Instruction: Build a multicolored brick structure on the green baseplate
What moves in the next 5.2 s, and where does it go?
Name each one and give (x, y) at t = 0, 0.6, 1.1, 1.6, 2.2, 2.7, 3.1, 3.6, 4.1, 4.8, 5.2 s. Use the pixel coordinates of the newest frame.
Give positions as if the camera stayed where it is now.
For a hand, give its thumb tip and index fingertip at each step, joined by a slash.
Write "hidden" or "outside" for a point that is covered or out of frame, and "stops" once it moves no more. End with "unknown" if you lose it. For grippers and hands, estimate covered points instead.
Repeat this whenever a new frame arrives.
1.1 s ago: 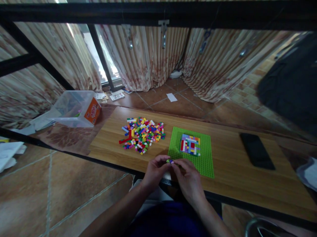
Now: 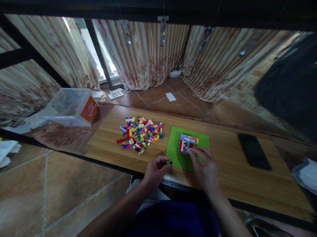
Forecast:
small lilac brick: (188, 151) (191, 153) (185, 159) (184, 160) (194, 155) (191, 152) stops
right hand: (191, 152)/(189, 150) (193, 154)/(192, 153) (196, 156)/(193, 154) (185, 160)/(183, 158) (195, 158)/(193, 155) (193, 155)/(191, 152) (194, 153)/(192, 152) (193, 151)/(193, 151) (199, 154)/(198, 152) (173, 167)/(169, 164) (178, 167)/(174, 165)

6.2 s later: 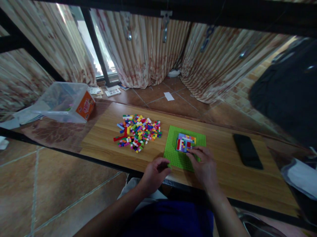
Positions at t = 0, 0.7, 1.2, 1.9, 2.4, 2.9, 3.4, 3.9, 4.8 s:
lime green brick: hidden hidden hidden (166, 161) (167, 162) (155, 152) (154, 152) stops
lavender brick: hidden hidden hidden hidden hidden hidden (122, 130) (119, 127) (170, 162)
left hand: (171, 171)/(171, 164) (171, 171)/(171, 165) (171, 171)/(171, 165) (168, 165)/(169, 158) (166, 163)/(168, 161) (124, 147)/(125, 143) (118, 129)/(119, 124) (121, 127)/(122, 127) (168, 165)/(170, 165)
right hand: (188, 153)/(187, 152) (188, 152)/(190, 150) (189, 148)/(189, 149) (184, 159)/(181, 154) (167, 167)/(166, 160) (154, 155)/(152, 150) (154, 156)/(154, 149) (155, 155)/(153, 149) (173, 164)/(169, 160)

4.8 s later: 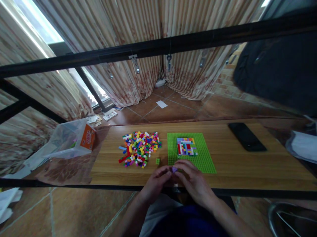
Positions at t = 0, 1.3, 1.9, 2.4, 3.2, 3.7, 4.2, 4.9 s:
lavender brick: (174, 169) (186, 142) hidden hidden hidden hidden hidden hidden
long light blue brick: (122, 149) (122, 149) (122, 149) (122, 149) (122, 149) (123, 149) (149, 146) (174, 138)
left hand: (173, 173)/(176, 172) (174, 175)/(174, 173) (165, 192)/(173, 181) unknown
right hand: (178, 171)/(173, 167) (184, 148)/(188, 140) (183, 148)/(189, 139) (187, 149)/(193, 141) (188, 152)/(193, 143) (188, 152)/(192, 143) (190, 151)/(191, 144) (190, 150)/(190, 144)

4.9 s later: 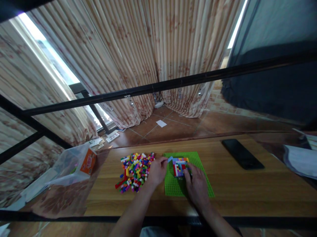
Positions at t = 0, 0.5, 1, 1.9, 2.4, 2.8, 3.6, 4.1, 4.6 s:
long light blue brick: (169, 159) (168, 161) (176, 170) (200, 169) (194, 155) (177, 157) (175, 164) stops
left hand: (166, 162)/(171, 162) (166, 163)/(168, 167) (177, 172)/(181, 175) (177, 177)/(173, 165) (205, 201)/(188, 174) (211, 208)/(201, 183) (166, 164)/(168, 159) (173, 162)/(174, 158) (173, 163)/(174, 159)
right hand: (185, 171)/(186, 164) (188, 169)/(187, 163) (202, 170)/(197, 165) (203, 172)/(202, 173) (195, 156)/(195, 158) (178, 158)/(178, 160) (178, 163)/(178, 163) stops

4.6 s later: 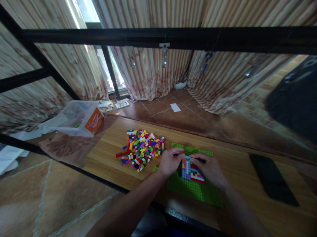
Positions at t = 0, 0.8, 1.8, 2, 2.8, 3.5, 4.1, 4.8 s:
lime green brick: (156, 169) (156, 169) (156, 170) (162, 177) (188, 181) (200, 160) (199, 161) (198, 163)
left hand: (183, 155)/(185, 151) (184, 156)/(185, 150) (155, 173)/(159, 167) (159, 181)/(165, 174) (164, 183)/(170, 173) (162, 177)/(167, 172) (163, 178)/(169, 175) (164, 180)/(170, 177)
right hand: (190, 158)/(189, 158) (192, 156)/(189, 158) (208, 173)/(203, 170) (185, 189)/(181, 181) (190, 186)/(186, 179) (201, 162)/(196, 158) stops

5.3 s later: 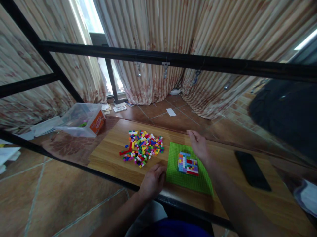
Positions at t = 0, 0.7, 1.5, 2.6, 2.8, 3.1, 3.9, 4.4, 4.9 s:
small white brick: hidden hidden (146, 157) (163, 171) (163, 172) (168, 175) (197, 156) stops
left hand: (164, 173)/(169, 172) (163, 177)/(168, 177) (164, 179)/(167, 182) (165, 174)/(167, 174) (166, 174)/(168, 174) (165, 174)/(166, 173) stops
right hand: (190, 133)/(185, 133) (176, 141)/(173, 141) (146, 157)/(145, 159) (167, 175)/(162, 172) (167, 175)/(161, 172) (169, 175)/(168, 174) (200, 157)/(196, 151) (197, 156)/(192, 149) (197, 157)/(193, 149)

